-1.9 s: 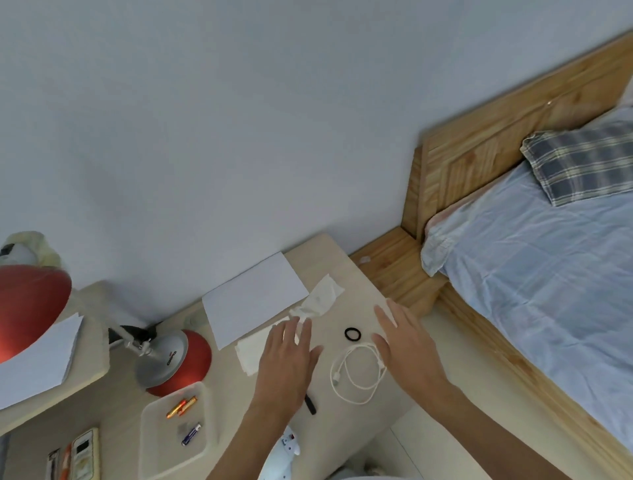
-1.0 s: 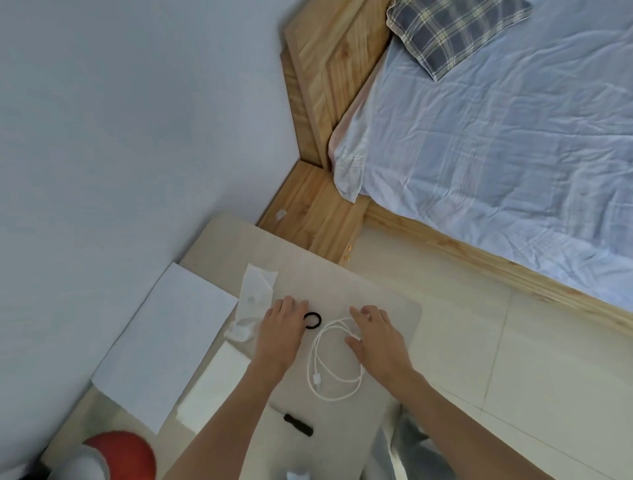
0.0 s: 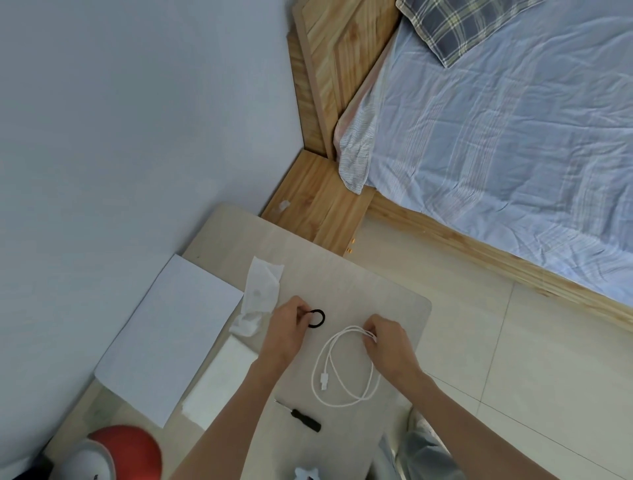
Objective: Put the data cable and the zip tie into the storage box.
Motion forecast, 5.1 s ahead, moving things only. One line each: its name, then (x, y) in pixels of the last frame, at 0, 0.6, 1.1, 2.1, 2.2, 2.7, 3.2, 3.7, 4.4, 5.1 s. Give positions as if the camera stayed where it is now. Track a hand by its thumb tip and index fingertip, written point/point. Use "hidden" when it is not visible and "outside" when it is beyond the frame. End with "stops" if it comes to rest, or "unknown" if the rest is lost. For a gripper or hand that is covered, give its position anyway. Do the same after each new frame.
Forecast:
black ring tie: (315, 319) (273, 379) outside outside outside outside outside stops
white data cable: (345, 366) (350, 402) outside outside outside outside stops
small black screwdriver: (301, 417) (301, 417) (301, 417) (301, 417) (301, 417) (301, 417) (301, 417) (301, 417) (301, 417) (282, 407)
left hand: (307, 316)/(308, 314) (264, 377)/(263, 373) outside outside outside outside outside outside outside outside
right hand: (371, 336)/(367, 336) (376, 348)/(377, 348) (294, 418)/(295, 412) outside outside outside outside outside/(193, 477) (336, 422)/(314, 390) (325, 420)/(298, 391)

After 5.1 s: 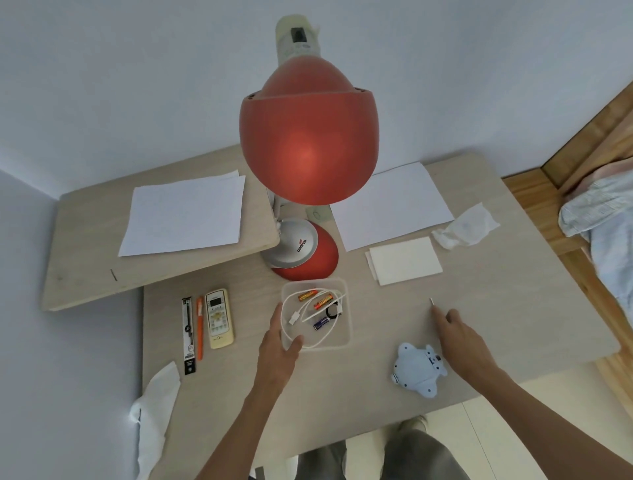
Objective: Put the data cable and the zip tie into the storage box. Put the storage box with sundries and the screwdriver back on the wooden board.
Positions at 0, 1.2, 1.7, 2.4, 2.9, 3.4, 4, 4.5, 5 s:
black ring tie: (333, 311) (330, 305) (381, 301) outside outside hidden hidden hidden hidden
white data cable: (312, 317) (314, 315) (369, 310) outside hidden hidden hidden hidden hidden
clear plastic storage box: (315, 315) (318, 311) (360, 296) outside outside hidden hidden hidden hidden
small black screwdriver: (433, 307) (452, 309) (443, 305) outside hidden hidden hidden hidden hidden
left hand: (304, 335)/(281, 300) (305, 336)/(290, 292) (338, 323)/(336, 273) outside outside unknown
right hand: (452, 344)/(443, 310) (453, 327)/(448, 302) (439, 323)/(442, 284) outside unknown

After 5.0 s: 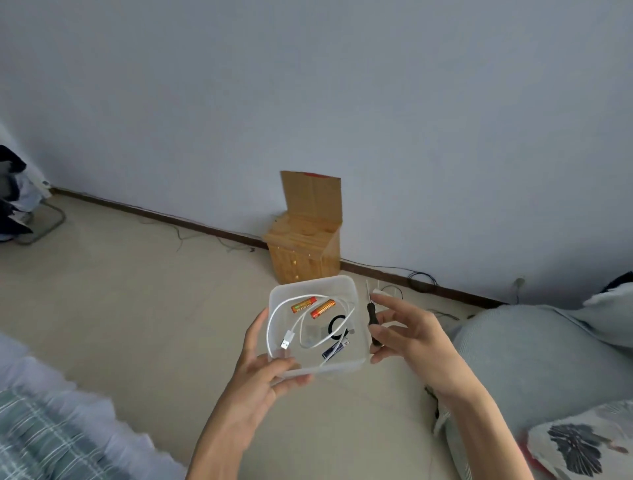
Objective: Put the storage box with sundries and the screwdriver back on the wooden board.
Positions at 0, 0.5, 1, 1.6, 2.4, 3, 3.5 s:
black ring tie: (338, 327) (324, 227) (294, 181) (269, 162) (296, 208) (298, 226) (298, 227)
white data cable: (310, 326) (305, 228) (279, 183) (260, 162) (290, 207) (293, 225) (292, 227)
clear plastic storage box: (316, 326) (310, 228) (283, 183) (262, 162) (291, 207) (294, 224) (293, 227)
small black screwdriver: (372, 314) (343, 207) (309, 168) (283, 157) (309, 214) (314, 237) (311, 238)
left hand: (296, 366)/(280, 313) (300, 248)/(285, 223) (276, 197)/(261, 181) (252, 169)/(248, 156) (282, 212)/(282, 201) (286, 228)/(286, 217) (283, 228)/(283, 222)
right hand: (375, 328)/(372, 296) (346, 214)/(342, 199) (312, 174)/(305, 162) (283, 160)/(283, 153) (308, 216)/(312, 212) (313, 239)/(315, 236) (310, 240)/(314, 239)

